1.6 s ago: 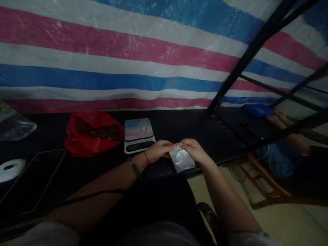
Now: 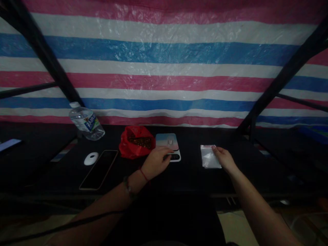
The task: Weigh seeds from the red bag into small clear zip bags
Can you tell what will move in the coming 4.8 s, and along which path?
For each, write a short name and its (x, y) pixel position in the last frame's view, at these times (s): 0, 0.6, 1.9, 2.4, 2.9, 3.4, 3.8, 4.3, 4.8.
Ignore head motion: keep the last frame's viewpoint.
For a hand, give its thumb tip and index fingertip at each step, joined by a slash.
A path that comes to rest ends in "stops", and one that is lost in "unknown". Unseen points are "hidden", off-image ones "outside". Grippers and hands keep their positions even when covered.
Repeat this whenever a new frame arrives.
red plastic bag of seeds: (137, 142) (134, 140) (136, 142) (128, 126) (130, 128) (135, 133) (137, 138) (130, 140) (131, 141)
tiny clear cup: (170, 141) (170, 141) (172, 143) (172, 143) (171, 142) (172, 143) (171, 143) (164, 140) (164, 140)
left hand: (170, 156)/(175, 153) (127, 140)/(131, 139) (135, 155)/(131, 131) (122, 114)/(124, 117) (124, 114)/(126, 119) (133, 123)/(133, 126) (131, 133)/(135, 128) (113, 141)/(116, 143) (119, 146)/(122, 148)
right hand: (211, 147)/(210, 153) (183, 139)/(184, 135) (171, 143)/(172, 138) (171, 143)/(171, 138) (172, 143)/(173, 138) (172, 143)/(173, 137) (171, 143)/(172, 137) (156, 136)/(152, 135) unknown

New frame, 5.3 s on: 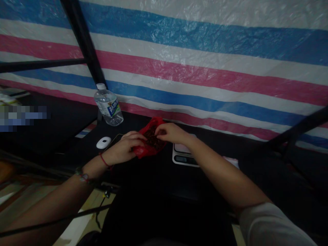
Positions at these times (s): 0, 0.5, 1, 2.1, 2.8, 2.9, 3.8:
red plastic bag of seeds: (152, 138) (149, 132) (149, 126) (145, 135) (148, 133) (148, 133) (152, 135)
left hand: (141, 150)/(147, 149) (134, 127)/(135, 126) (136, 117)/(139, 115) (145, 113)/(145, 113) (145, 146)/(137, 143) (143, 149)/(135, 143) unknown
right hand: (160, 136)/(157, 135) (166, 121)/(165, 122) (169, 114)/(165, 112) (161, 134)/(161, 137) (154, 130)/(153, 133) (157, 129)/(156, 132) (167, 137)/(167, 134)

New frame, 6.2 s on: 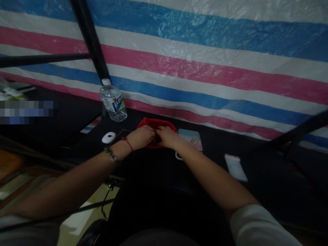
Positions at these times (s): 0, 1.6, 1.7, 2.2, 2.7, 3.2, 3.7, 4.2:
tiny clear cup: (195, 141) (198, 139) (195, 140) (202, 140) (205, 141) (207, 140) (206, 140) (211, 140)
pinch of brown seeds: hidden hidden hidden hidden hidden (189, 137) (190, 137) (195, 141)
left hand: (154, 141)/(155, 140) (163, 136)/(164, 127) (165, 136)/(166, 126) (165, 130)/(164, 129) (163, 126)/(164, 126) (189, 138)/(190, 138) (192, 139)/(192, 138) (198, 143)/(196, 144)
right hand: (158, 142)/(155, 133) (193, 142)/(193, 128) (192, 142)/(191, 134) (199, 141)/(197, 135) (202, 142)/(201, 135) (203, 141)/(202, 135) (203, 142)/(202, 135) (206, 140)/(206, 134)

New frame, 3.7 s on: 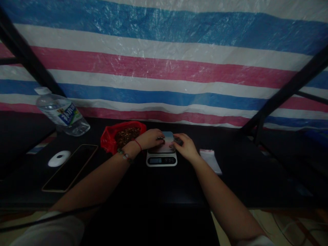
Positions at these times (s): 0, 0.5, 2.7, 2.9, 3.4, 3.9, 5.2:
pinch of brown seeds: (161, 139) (166, 143) (160, 142) (160, 142) (160, 142) (160, 142) (162, 144)
left hand: (163, 141)/(164, 140) (169, 145)/(169, 146) (148, 159)/(146, 153) (147, 159)/(146, 153) (147, 159)/(146, 152) (147, 153)/(144, 151) (168, 152)/(163, 146)
right hand: (174, 142)/(173, 136) (177, 139)/(177, 133) (173, 160)/(178, 159) (173, 160)/(178, 159) (173, 160)/(178, 160) (177, 150)/(179, 150) (179, 140)/(179, 137)

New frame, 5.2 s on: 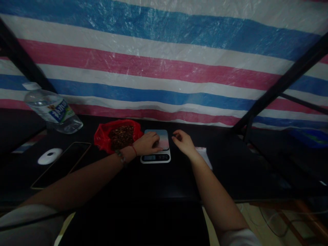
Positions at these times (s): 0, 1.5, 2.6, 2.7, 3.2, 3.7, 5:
tiny clear cup: (177, 137) (177, 136) (172, 138) (169, 139) (129, 137) (126, 137) (126, 130)
pinch of brown seeds: (156, 142) (122, 124) hidden hidden hidden hidden hidden
left hand: (162, 149)/(157, 144) (122, 117)/(119, 120) (131, 141)/(129, 131) (130, 144)/(128, 131) (121, 141)/(124, 132) (120, 143)/(122, 139) (116, 130)/(122, 126)
right hand: (173, 138)/(173, 135) (174, 138)/(176, 132) (168, 141)/(169, 133) (165, 143)/(164, 133) (131, 139)/(129, 137) (127, 140)/(125, 140) (124, 137)/(122, 128)

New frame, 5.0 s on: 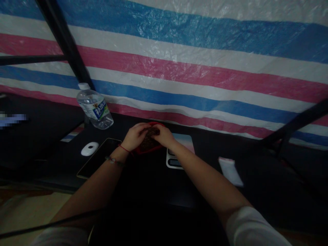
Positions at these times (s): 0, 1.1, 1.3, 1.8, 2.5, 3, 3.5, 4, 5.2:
small clear zip bag: (231, 172) (231, 172) (231, 172) (231, 172) (231, 172) (231, 172) (231, 172) (231, 172) (221, 168)
tiny clear cup: (154, 131) (154, 130) (154, 130) (154, 130) (153, 129) (156, 130) (181, 135) (188, 140) (186, 141)
left hand: (147, 130)/(151, 127) (150, 132)/(152, 127) (151, 134)/(152, 124) (151, 133)/(151, 126) (151, 132)/(151, 124) (152, 134)/(153, 126) (152, 135)/(153, 130) (157, 134)/(157, 135) (163, 140)/(162, 141)
right hand: (152, 137)/(150, 129) (153, 134)/(152, 123) (153, 134)/(151, 124) (152, 133)/(153, 127) (153, 133)/(152, 127) (154, 135)/(154, 122) (180, 139)/(181, 131) (188, 144)/(190, 134) (223, 169)/(221, 173)

